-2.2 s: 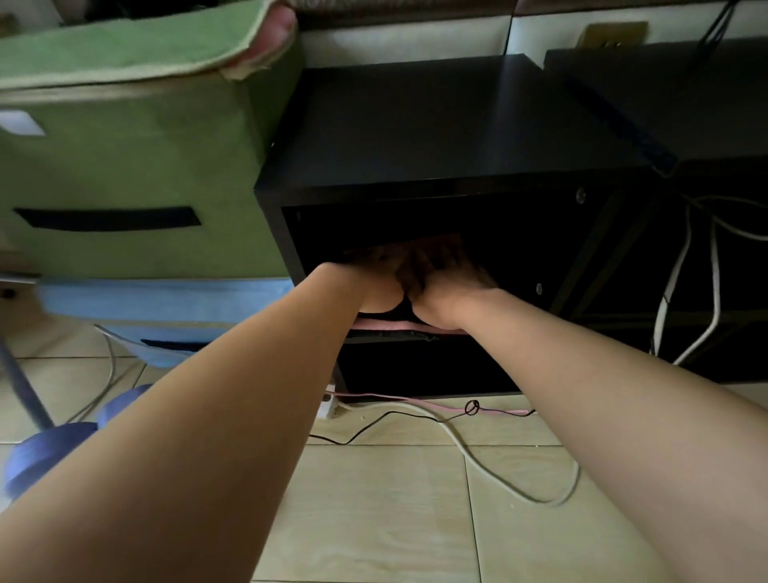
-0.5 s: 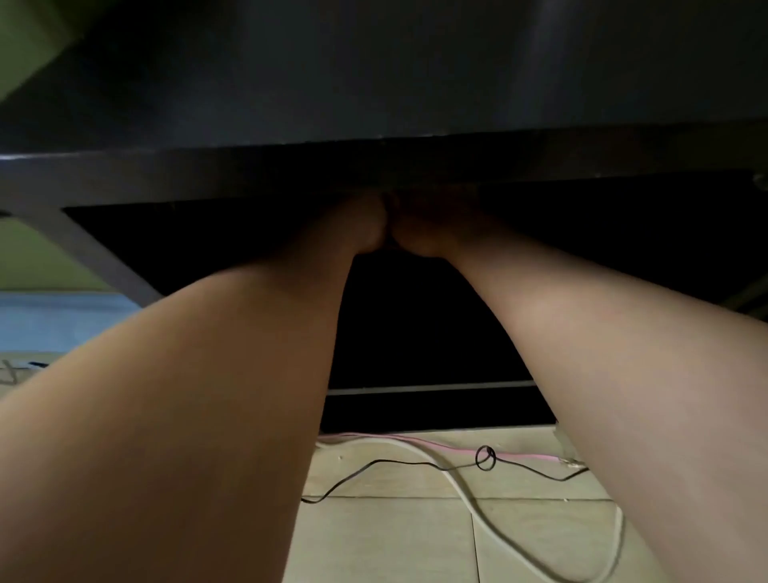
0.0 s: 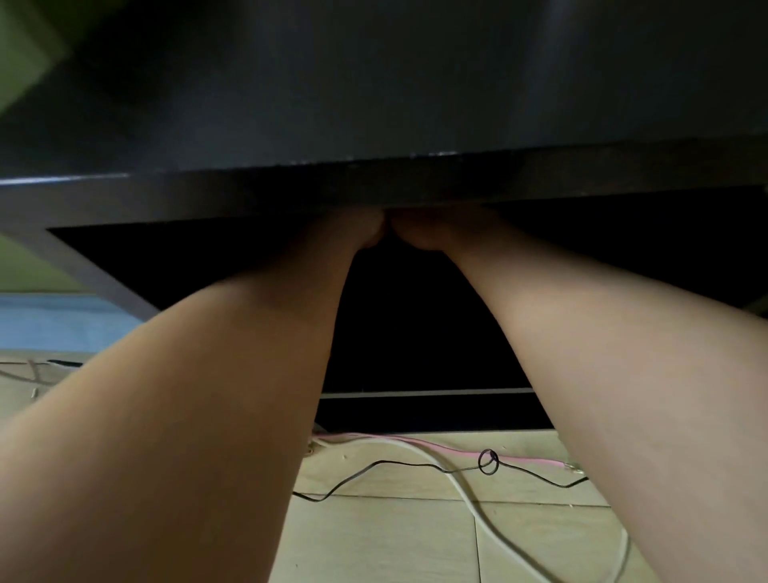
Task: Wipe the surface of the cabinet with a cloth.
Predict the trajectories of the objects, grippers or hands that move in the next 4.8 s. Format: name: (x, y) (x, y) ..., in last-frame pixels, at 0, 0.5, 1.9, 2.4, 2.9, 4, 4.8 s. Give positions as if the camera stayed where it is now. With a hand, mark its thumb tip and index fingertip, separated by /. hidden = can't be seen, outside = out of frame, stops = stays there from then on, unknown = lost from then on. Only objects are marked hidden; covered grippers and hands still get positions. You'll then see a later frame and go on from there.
pink and black cleaning cloth: hidden (393, 257) (403, 385) (402, 384) (403, 375) (397, 383) (404, 385)

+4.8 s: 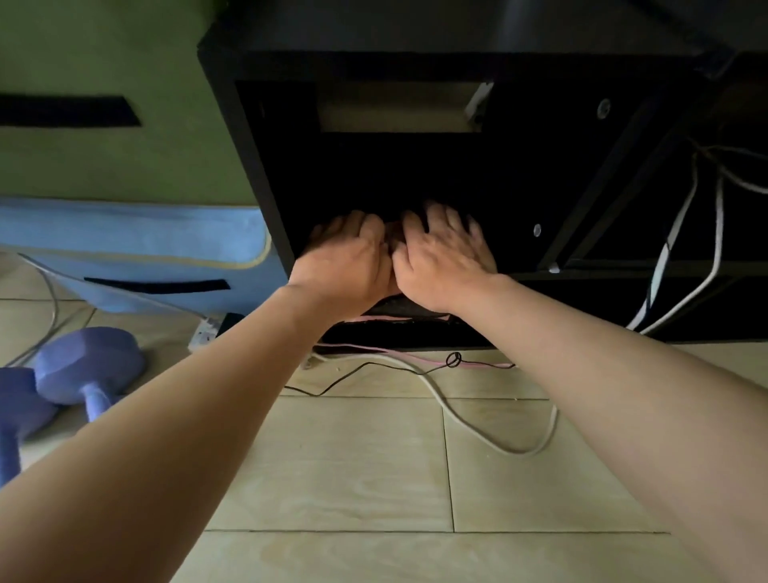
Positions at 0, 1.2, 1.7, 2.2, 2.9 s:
pink and black cleaning cloth: (394, 282) (407, 354) (397, 345) (393, 332) (385, 320)
left hand: (400, 261)/(363, 250) (369, 334)/(379, 308) (394, 355)/(393, 322) (396, 323)/(383, 297) (385, 289)/(383, 287)
right hand: (399, 244)/(408, 212) (421, 321)/(437, 320) (416, 330)/(421, 309) (389, 339)/(399, 291) (376, 302)/(385, 294)

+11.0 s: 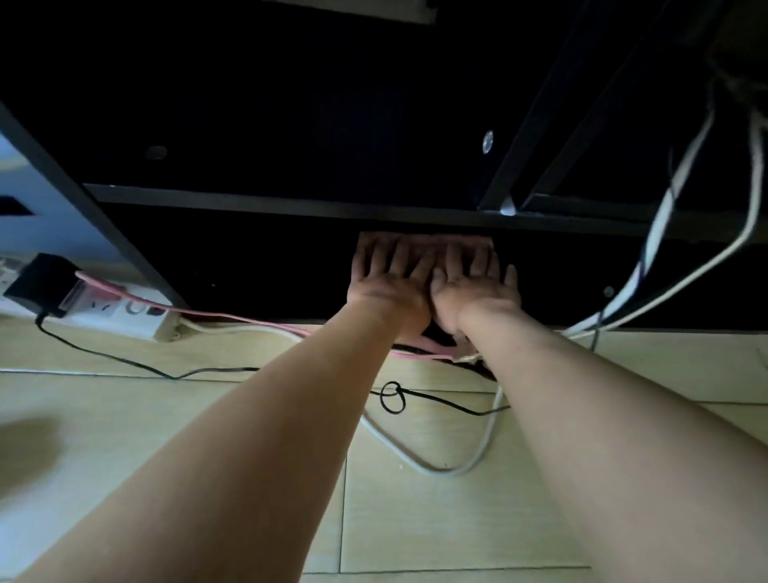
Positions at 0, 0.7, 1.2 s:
pink and black cleaning cloth: (426, 295) (438, 304) (468, 295)
left hand: (429, 286)/(425, 239) (430, 327)/(442, 275) (472, 328)/(459, 265)
right hand: (444, 273)/(456, 242) (432, 274)/(456, 253) (465, 273)/(495, 251)

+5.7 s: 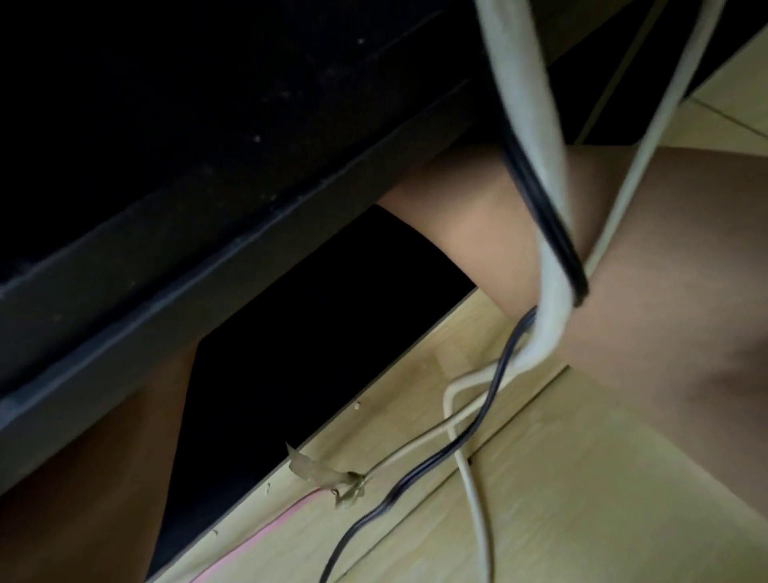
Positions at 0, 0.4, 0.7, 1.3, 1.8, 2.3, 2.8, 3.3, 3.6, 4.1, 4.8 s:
pink and black cleaning cloth: hidden hidden hidden (354, 381) (379, 359) (293, 469) hidden hidden hidden hidden hidden

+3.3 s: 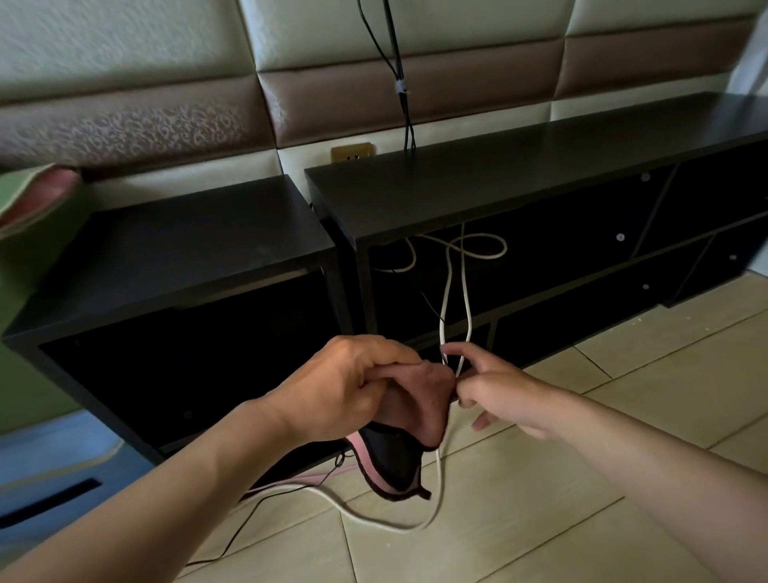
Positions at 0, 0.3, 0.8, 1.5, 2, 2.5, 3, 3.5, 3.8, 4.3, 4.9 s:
pink and black cleaning cloth: (402, 421) (433, 436) (421, 414) (433, 362) (441, 238) (421, 215) (405, 210) (400, 212) (393, 201) (372, 180) (366, 176)
left hand: (374, 377)/(425, 368) (382, 386)/(441, 370) (395, 366)/(415, 356) (392, 316)/(419, 303) (367, 207)/(396, 183) (382, 174)/(363, 146) (407, 199)/(390, 185) (443, 224)/(381, 179) (385, 182)/(371, 166) (378, 169)/(353, 154) (362, 156)/(348, 150)
right hand: (457, 395)/(435, 351) (469, 401)/(458, 431) (474, 423)/(449, 409) (495, 363)/(481, 301) (504, 220)/(488, 186) (429, 159)/(422, 152) (405, 192)/(402, 173) (404, 182)/(401, 165) (392, 172)/(391, 158) (369, 160)/(370, 152) (364, 153)/(364, 148)

